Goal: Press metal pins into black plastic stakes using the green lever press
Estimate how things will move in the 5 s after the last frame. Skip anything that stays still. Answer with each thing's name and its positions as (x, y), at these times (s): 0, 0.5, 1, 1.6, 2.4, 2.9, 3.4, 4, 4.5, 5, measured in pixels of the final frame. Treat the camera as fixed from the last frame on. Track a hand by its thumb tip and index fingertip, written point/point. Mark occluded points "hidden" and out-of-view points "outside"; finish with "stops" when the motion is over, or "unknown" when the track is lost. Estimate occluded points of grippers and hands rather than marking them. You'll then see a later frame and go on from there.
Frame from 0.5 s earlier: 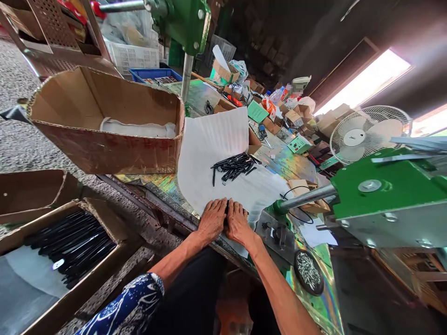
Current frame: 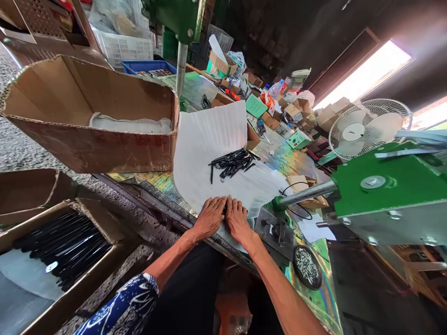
bundle of black plastic stakes: (225, 210) (223, 208) (224, 209) (223, 215) (239, 210) (240, 210) (241, 213) (170, 211) (62, 272) (52, 292)
left hand: (221, 215)/(228, 200) (217, 220)/(223, 191) (212, 219)/(220, 190) (216, 208)/(218, 190) (226, 201)/(233, 193) (240, 219)/(238, 198) (244, 225)/(239, 199) (59, 264)/(57, 275) (67, 283)/(59, 276) (45, 286)/(43, 294)
right hand: (232, 214)/(228, 198) (233, 213)/(228, 206) (233, 215)/(230, 208) (235, 220)/(227, 213) (229, 206)/(231, 205) (230, 211)/(234, 204) unknown

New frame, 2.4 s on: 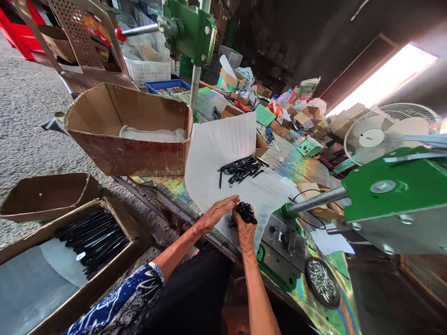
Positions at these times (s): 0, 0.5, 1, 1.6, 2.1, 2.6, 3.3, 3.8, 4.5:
bundle of black plastic stakes: (245, 213) (249, 213) (254, 214) (197, 205) (106, 256) (99, 273) (94, 275) (103, 274) (103, 271)
left hand: (232, 203)/(240, 196) (246, 222)/(245, 202) (251, 227)/(245, 203) (87, 252)/(86, 261) (90, 272)/(85, 265) (75, 271)/(73, 278) (56, 271)/(64, 285) unknown

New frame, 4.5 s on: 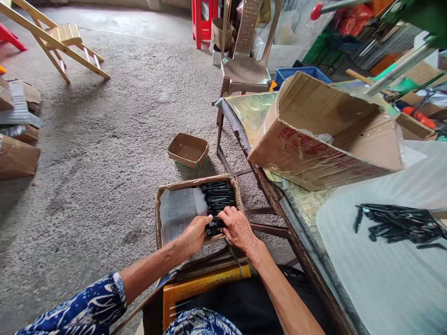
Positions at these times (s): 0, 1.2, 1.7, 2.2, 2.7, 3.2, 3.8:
bundle of black plastic stakes: (215, 225) (215, 215) (215, 215) (224, 217) stops
left hand: (216, 216)/(212, 219) (205, 203)/(208, 207) unknown
right hand: (224, 227)/(220, 220) (223, 205)/(217, 205) (218, 201)/(213, 201) (238, 213)/(231, 208) (264, 252)/(260, 249) (257, 262)/(252, 258) (258, 263)/(252, 259)

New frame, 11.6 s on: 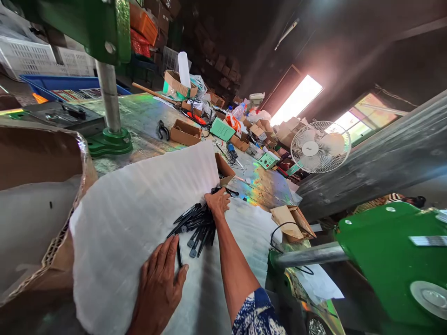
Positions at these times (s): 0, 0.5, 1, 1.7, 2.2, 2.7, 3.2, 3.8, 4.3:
loose pile of black plastic stakes: (198, 224) (197, 230) (197, 237) (195, 255) (201, 259) (204, 255) stops
single black plastic stake: (232, 193) (232, 193) (232, 193) (232, 193) (232, 193) (227, 191) (229, 190) (228, 191) (228, 222)
left hand: (183, 262)/(179, 237) (184, 263)/(181, 237) (183, 263)/(180, 237) (191, 267)/(186, 240) (190, 268)/(188, 240) (189, 265)/(189, 239) (188, 265)/(188, 241) (188, 264)/(188, 241) (178, 265)/(180, 247)
right hand: (211, 197)/(223, 190) (209, 203)/(220, 195) (211, 211)/(216, 202) (203, 240)/(207, 226) (208, 230)/(209, 222) (228, 195)/(230, 192) (231, 193)/(231, 192) (229, 192)/(226, 190) (233, 225)/(227, 218)

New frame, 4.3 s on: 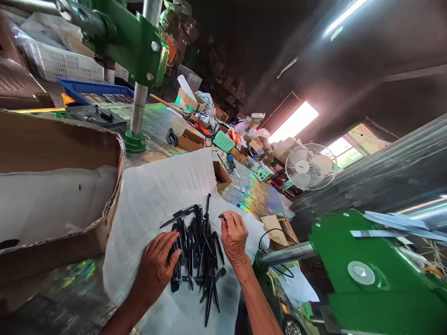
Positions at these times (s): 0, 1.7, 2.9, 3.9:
single black plastic stake: (222, 216) (193, 293) (192, 332) outside
left hand: (177, 249)/(179, 235) (197, 288)/(194, 284) (190, 313)/(177, 304) outside/(211, 327)

